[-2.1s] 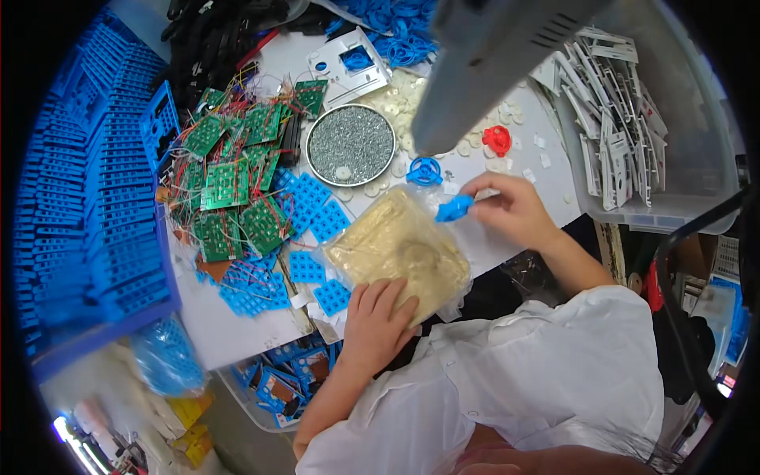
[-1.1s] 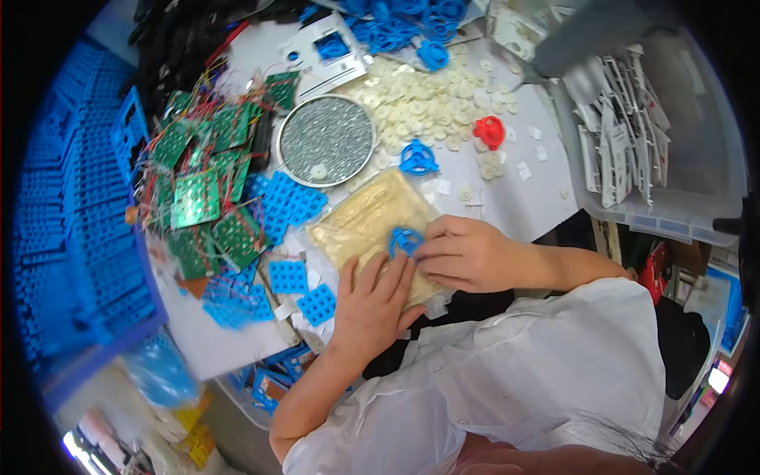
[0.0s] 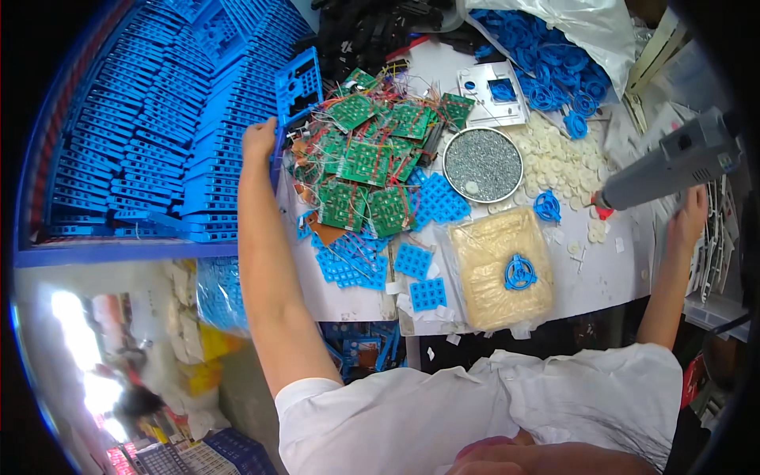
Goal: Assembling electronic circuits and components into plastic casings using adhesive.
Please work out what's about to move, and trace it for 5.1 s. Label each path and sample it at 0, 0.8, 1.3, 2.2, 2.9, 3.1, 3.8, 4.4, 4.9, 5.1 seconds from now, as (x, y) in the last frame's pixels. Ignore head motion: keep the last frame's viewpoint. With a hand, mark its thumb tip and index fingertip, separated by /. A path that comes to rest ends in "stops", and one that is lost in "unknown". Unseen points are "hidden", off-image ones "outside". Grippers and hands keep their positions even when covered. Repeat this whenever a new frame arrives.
white printed faceplate: hidden (694, 243) (518, 283) (498, 259) (488, 354) (514, 266) (476, 289) (470, 297) stops
blue plastic casing panel: (298, 88) (261, 63) (418, 283) (435, 270) (433, 345) (484, 347) (468, 252) (468, 260) stops
left hand: (288, 108)/(286, 121) (253, 82)/(239, 83) (430, 238)/(422, 233) (423, 289)/(399, 251) (438, 331)/(464, 272) (421, 331)/(449, 277) (454, 314)/(429, 272) (445, 325)/(422, 284) (439, 329)/(417, 287) (434, 329)/(416, 288)
right hand: (698, 187)/(698, 178) (699, 261)/(702, 252) (535, 251)/(514, 242) (528, 224)/(506, 224) (485, 341)/(495, 321) (542, 250)/(516, 235) (503, 282)/(498, 264) (518, 310)/(520, 309) (517, 309)/(524, 312) (516, 313)/(524, 315)

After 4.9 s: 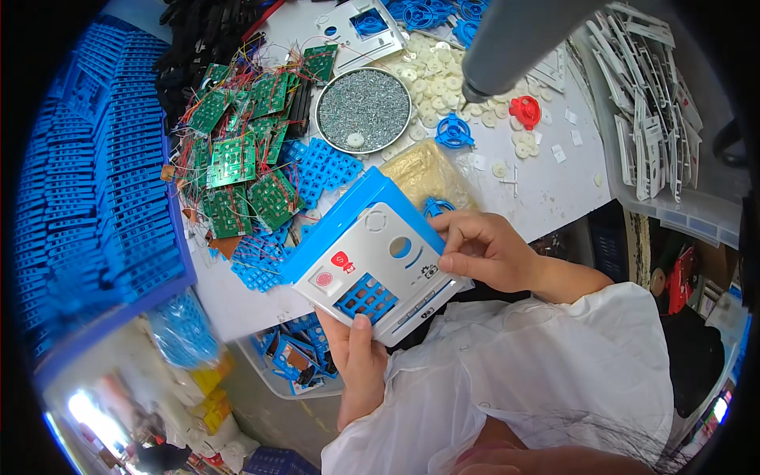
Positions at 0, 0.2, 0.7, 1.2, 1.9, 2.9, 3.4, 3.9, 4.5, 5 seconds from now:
white printed faceplate: (380, 272) (380, 274) (378, 277) (378, 283) (385, 298) (359, 263) (340, 281) (325, 280) (325, 304) (326, 292)
blue plastic casing panel: (359, 235) (360, 236) (359, 238) (360, 244) (370, 261) (354, 234) (334, 254) (322, 253) (320, 280) (324, 270)
left hand: (357, 315)/(326, 274) (352, 318)/(325, 275) (322, 324)/(330, 278) (341, 337)/(331, 287) (338, 344)/(323, 296) (294, 285)/(304, 253) (306, 302)/(273, 273) (294, 311)/(259, 289) (363, 336)/(268, 275) (386, 300)/(264, 283)
right hand: (441, 265)/(453, 264) (442, 269)/(454, 268) (441, 270)/(446, 263) (439, 273)/(426, 231) (428, 292)/(407, 258) (450, 303)/(394, 227) (431, 309)/(384, 243) (413, 290)/(381, 240) (407, 319)/(378, 287) (408, 305)/(386, 272)

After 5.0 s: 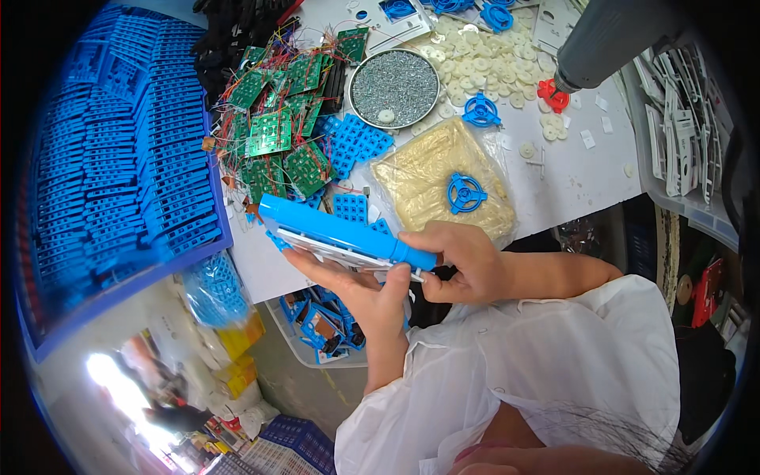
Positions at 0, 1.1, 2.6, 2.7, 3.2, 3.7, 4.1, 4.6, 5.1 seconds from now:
white printed faceplate: (347, 254) (311, 315) (424, 166) stops
blue plastic casing panel: (347, 234) (356, 285) (440, 192) (439, 193) (435, 185) stops
small white plastic gear: hidden hidden hidden hidden hidden (475, 240) (468, 242) (462, 199) (463, 197)
left hand: (400, 264)/(292, 245) (297, 299)/(263, 251) (406, 227)/(402, 191) (406, 226)/(410, 193) (430, 240)/(428, 202) (455, 248)/(467, 265) (466, 251)/(464, 263) (449, 230)/(455, 206) (453, 237)/(464, 204)
right hand: (425, 274)/(402, 238) (440, 232)/(420, 207) (475, 194)/(466, 165) (475, 194)/(466, 165) (518, 112)/(519, 102) (499, 235)/(489, 226) (483, 250)/(482, 232) (476, 204)/(481, 198) (475, 196)/(485, 190)

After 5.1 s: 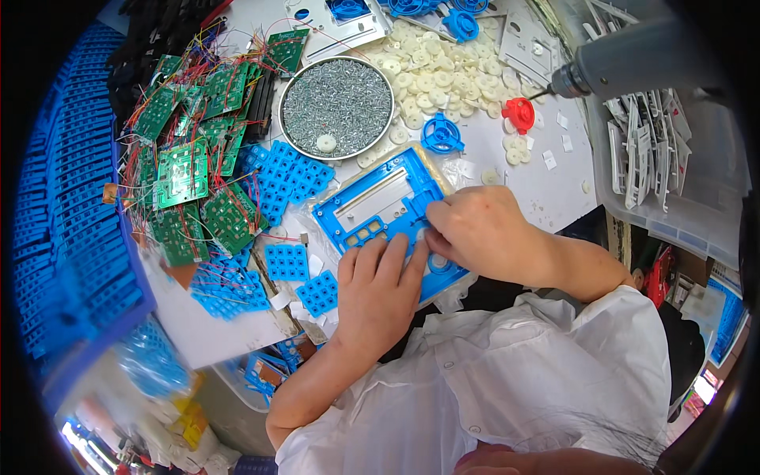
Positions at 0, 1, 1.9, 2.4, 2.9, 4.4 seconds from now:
gray electric screwdriver: (641, 59) (627, 21) (650, 251) (590, 242) (608, 203) (654, 79)
blue keypad button grid: (286, 262) (286, 262) (286, 262) (286, 262) (286, 262) (392, 318)
left hand: (411, 280)/(424, 245) (341, 91)/(326, 97) (433, 267)/(435, 256) (432, 270)/(422, 251) (430, 273)/(422, 247) (393, 310)/(368, 317)

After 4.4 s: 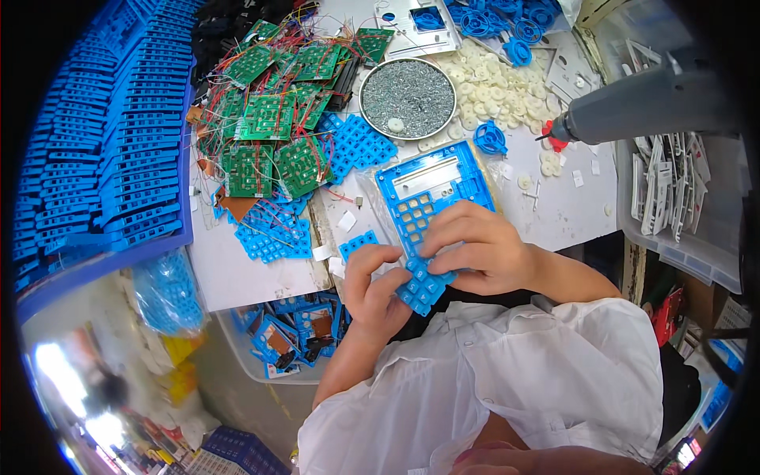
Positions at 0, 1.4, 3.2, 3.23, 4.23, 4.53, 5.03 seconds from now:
blue keypad button grid: (423, 285) (418, 217) stops
brown-backed circuit board with wires: hidden hidden hidden hidden (218, 194) (273, 207) (297, 246)
left hand: (427, 274)/(406, 270) (407, 263)/(414, 248) (365, 231)/(360, 205) (349, 218)/(338, 190) (183, 204)/(193, 188) (238, 217)/(256, 193) (278, 266)/(287, 217)
right hand: (442, 277)/(435, 268) (431, 222)/(418, 192) (469, 284)/(443, 222) (469, 282)/(444, 221) (427, 253)/(418, 236) (389, 227)/(368, 209) (374, 229)/(343, 198)

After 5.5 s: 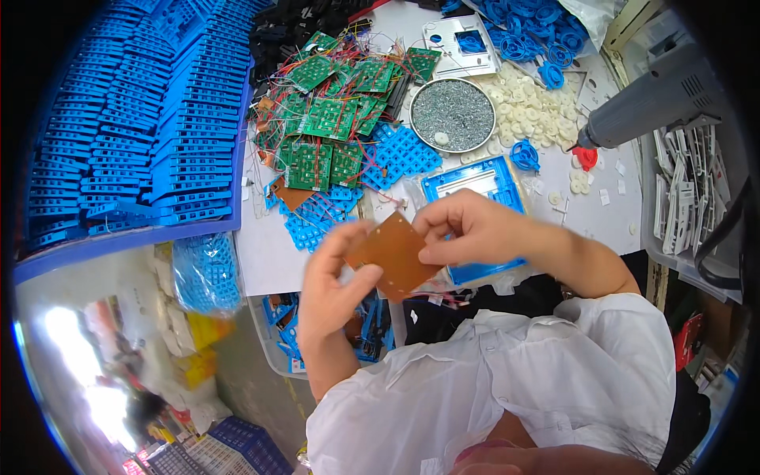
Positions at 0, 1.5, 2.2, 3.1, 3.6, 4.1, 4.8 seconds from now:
brown-backed circuit board with wires: (395, 255) (359, 279) (353, 273) (338, 271) (339, 272) (364, 260) (455, 285)
left hand: (374, 264)/(366, 226) (361, 285)/(349, 260) (354, 288)/(346, 260) (339, 285)/(324, 254) (343, 285)/(334, 248) (369, 271)/(363, 240) (451, 291)/(453, 271)
right hand: (422, 262)/(409, 254) (420, 286)/(414, 274) (414, 270)/(403, 265) (399, 274)/(406, 263) (418, 286)/(418, 274) (510, 373)/(493, 350) (482, 267)/(460, 257)

